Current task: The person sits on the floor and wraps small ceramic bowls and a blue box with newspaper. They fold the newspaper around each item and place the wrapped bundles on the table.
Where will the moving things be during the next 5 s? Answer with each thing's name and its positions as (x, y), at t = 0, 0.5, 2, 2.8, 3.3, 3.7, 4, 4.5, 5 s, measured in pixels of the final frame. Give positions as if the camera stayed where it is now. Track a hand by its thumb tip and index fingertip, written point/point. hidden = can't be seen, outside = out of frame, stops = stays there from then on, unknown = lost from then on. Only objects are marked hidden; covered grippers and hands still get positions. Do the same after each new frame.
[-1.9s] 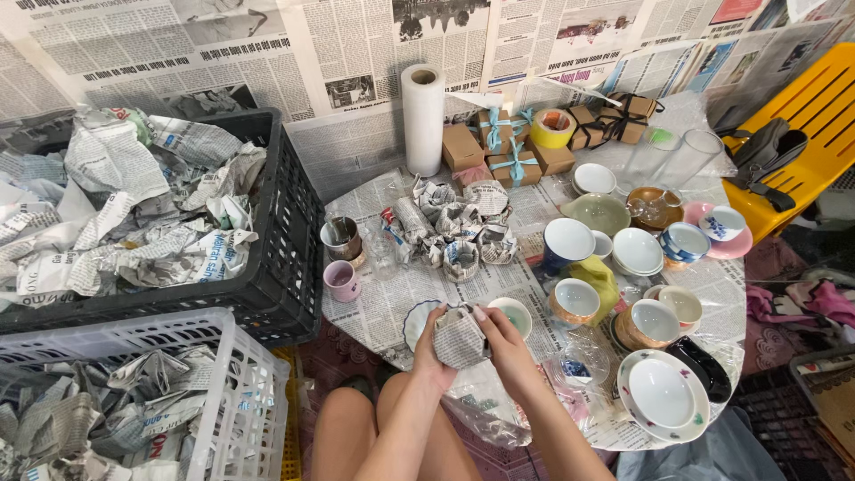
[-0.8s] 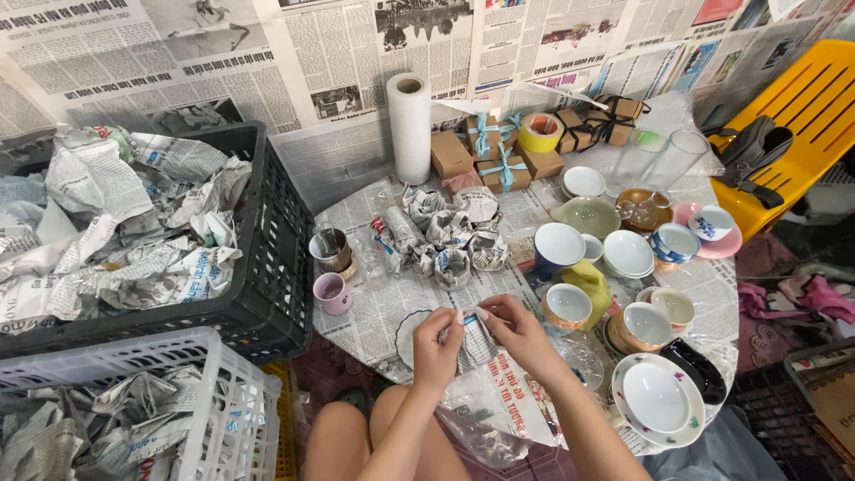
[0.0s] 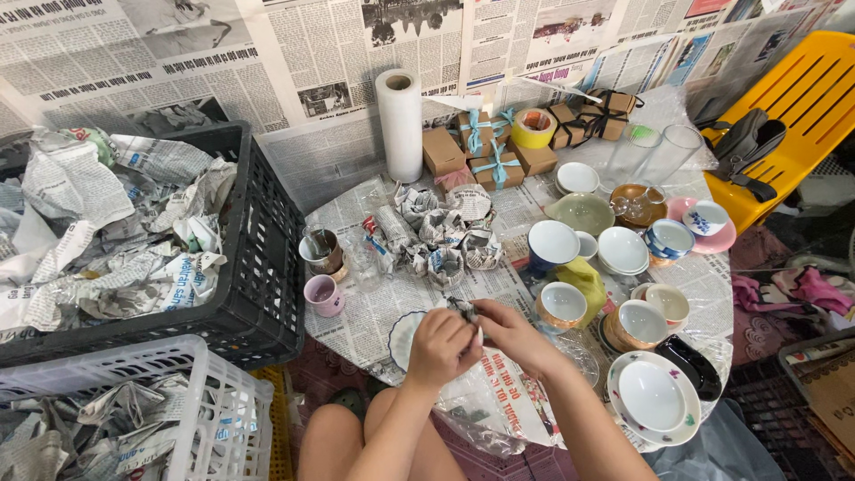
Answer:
newspaper-wrapped small bowl: (464, 321) (462, 321) (517, 194) (507, 224) stops
white scalloped bowl with blue rim: (405, 339) (405, 339) (405, 339) (405, 339) (405, 339) (425, 329) (423, 319) stops
left hand: (477, 333)/(471, 330) (470, 346)/(463, 342) (483, 227)/(486, 215) (463, 261)/(466, 254) (406, 327)/(388, 306) (407, 340)/(402, 346) (414, 336)/(417, 343) (477, 378)/(480, 381) (567, 395)/(570, 379)
right hand: (475, 318)/(467, 306) (468, 319)/(461, 306) (539, 192)/(533, 178) (520, 217)/(520, 212) (490, 270)/(490, 248) (498, 371)/(503, 362) (506, 371)/(511, 362) (567, 390)/(594, 374) (563, 402)/(576, 391)

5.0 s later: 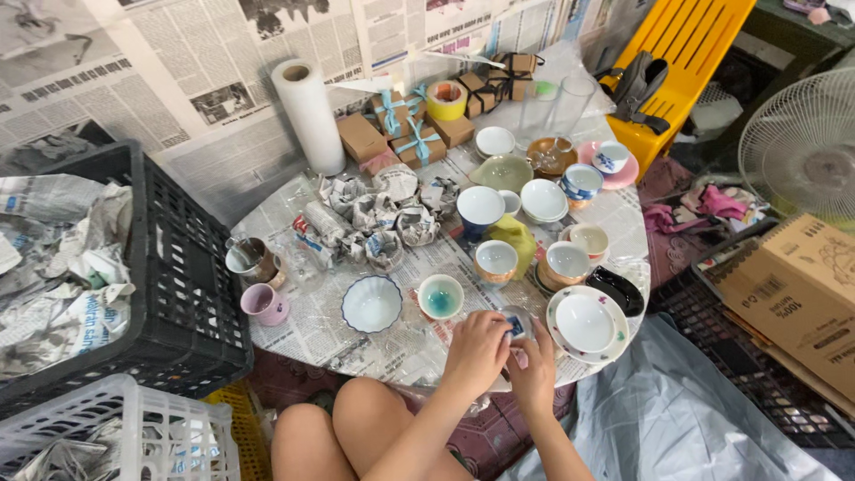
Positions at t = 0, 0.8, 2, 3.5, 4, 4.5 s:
small blue square ceramic box: (514, 326) hidden (423, 331) (409, 324) (398, 322) (398, 322)
left hand: (506, 343)/(507, 328) (522, 332)/(515, 330) (426, 346)/(428, 345) (346, 319)/(359, 334) (341, 322)/(354, 334) (242, 449)/(248, 432)
right hand: (507, 350)/(517, 337) (512, 347)/(544, 314) (462, 345)/(472, 323) (424, 327)/(428, 318) (418, 329)/(431, 321) (276, 371)/(284, 350)

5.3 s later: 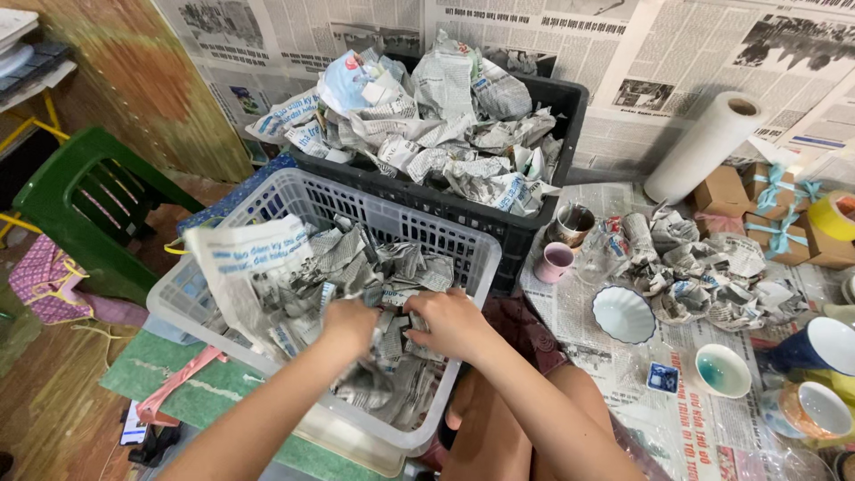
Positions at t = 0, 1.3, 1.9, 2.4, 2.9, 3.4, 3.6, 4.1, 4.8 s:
torn newspaper sheet: hidden hidden (417, 283) (430, 297) (509, 329) (593, 391) (598, 402) (589, 425) (575, 413)
left hand: (362, 336)/(362, 327) (414, 301)/(417, 276) (407, 267)/(392, 264) (416, 287)/(415, 289) (471, 319)/(445, 287) (545, 356)/(544, 345) (551, 365)/(546, 342) (531, 388)/(531, 382) (515, 391)/(510, 378)
right hand: (412, 340)/(412, 318) (474, 271)/(472, 263) (462, 280)/(469, 267) (445, 336)/(440, 303) (553, 326)/(542, 316) (651, 391)/(635, 394) (653, 416)/(636, 411) (631, 448)/(647, 420) (631, 442)/(611, 440)

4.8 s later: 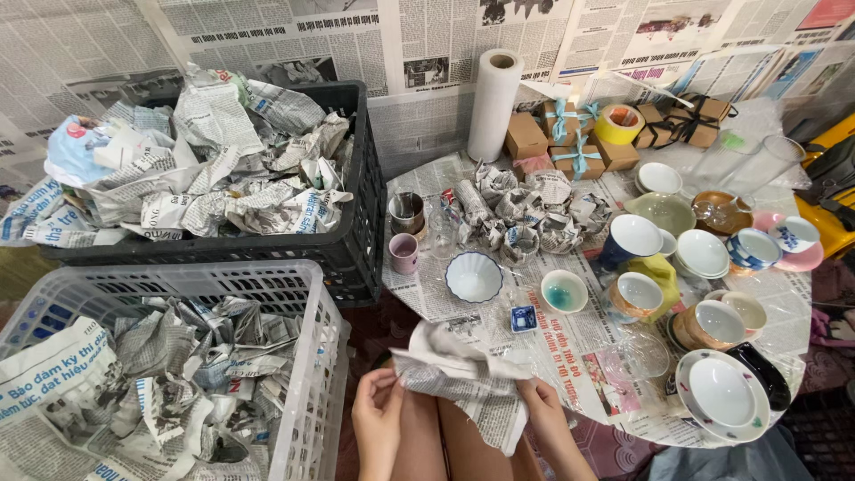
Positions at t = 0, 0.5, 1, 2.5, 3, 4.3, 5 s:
small blue square ceramic box: (524, 318) (524, 318) (524, 318) (467, 385) (462, 384) (422, 417) hidden
torn newspaper sheet: (465, 378) (457, 382) (454, 399) (433, 416) (443, 413) (437, 418) (420, 415)
left hand: (401, 385)/(394, 375) (389, 415)/(390, 408) (423, 426)/(414, 414) (504, 448)/(488, 377) (404, 409)/(355, 387) (377, 407)/(379, 412) (394, 425)/(360, 399)
right hand: (520, 380)/(506, 386) (515, 390)/(511, 389) (512, 400)/(508, 392) (480, 388)/(476, 388) (477, 389)/(481, 394) (431, 408)/(443, 412) (414, 420)/(413, 416)

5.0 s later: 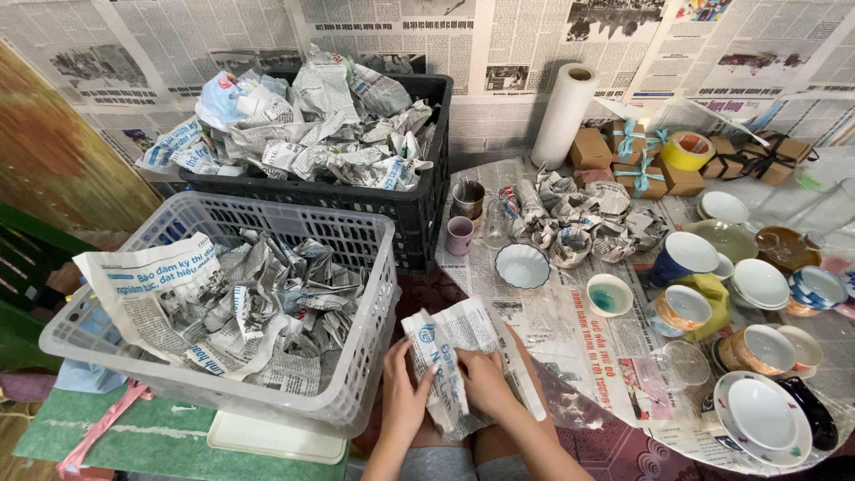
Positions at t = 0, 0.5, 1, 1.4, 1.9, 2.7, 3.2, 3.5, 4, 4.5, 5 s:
torn newspaper sheet: (457, 363) (456, 365) (456, 363) (459, 367) (450, 372) (423, 389) (419, 384) (426, 371) (434, 386) (445, 380) (451, 379)
left hand: (432, 367)/(406, 339) (431, 369)/(409, 337) (431, 369)/(412, 337) (432, 368)/(413, 335) (432, 370)/(415, 335) (417, 358)/(425, 344) (417, 366)/(417, 363) (422, 365)/(421, 361) (418, 352)/(431, 353) (426, 348)/(416, 341) (432, 350)/(445, 338)
right hand: (451, 366)/(450, 364) (455, 368)/(450, 351) (453, 369)/(447, 355) (501, 349)/(519, 319) (487, 359)/(493, 357) (445, 389)/(425, 371) (436, 405)/(425, 382) (447, 369)/(450, 351) (457, 374)/(449, 362) (458, 371)/(455, 361) (463, 370)/(465, 363)

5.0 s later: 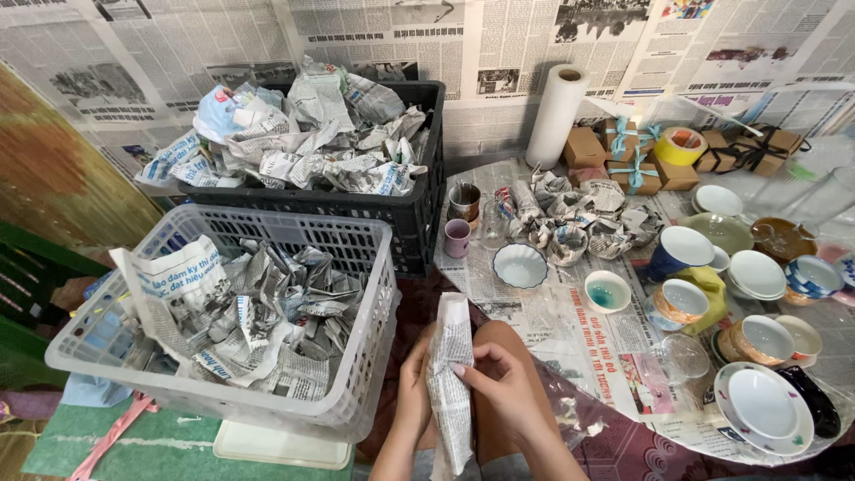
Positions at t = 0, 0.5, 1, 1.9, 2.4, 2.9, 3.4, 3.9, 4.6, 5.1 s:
torn newspaper sheet: (450, 379) (460, 383) (455, 377) (461, 367) (459, 387) (459, 391) (461, 380) (470, 367) (469, 357) (470, 353)
left hand: (430, 352)/(443, 340) (453, 356)/(438, 352) (436, 355)/(431, 346) (461, 362)/(469, 353) (451, 370)/(463, 365) (448, 360)/(470, 362) (449, 358)/(468, 352) (453, 360)/(456, 335) (459, 353)/(464, 334) (464, 351)/(466, 335)
right hand: (461, 370)/(463, 363) (469, 369)/(472, 363) (466, 364)/(468, 362) (473, 354)/(471, 326) (481, 390)/(453, 359) (493, 401)/(469, 363) (461, 426)/(455, 364) (474, 391)/(469, 377) (472, 368)/(485, 324) (478, 373)/(478, 333)

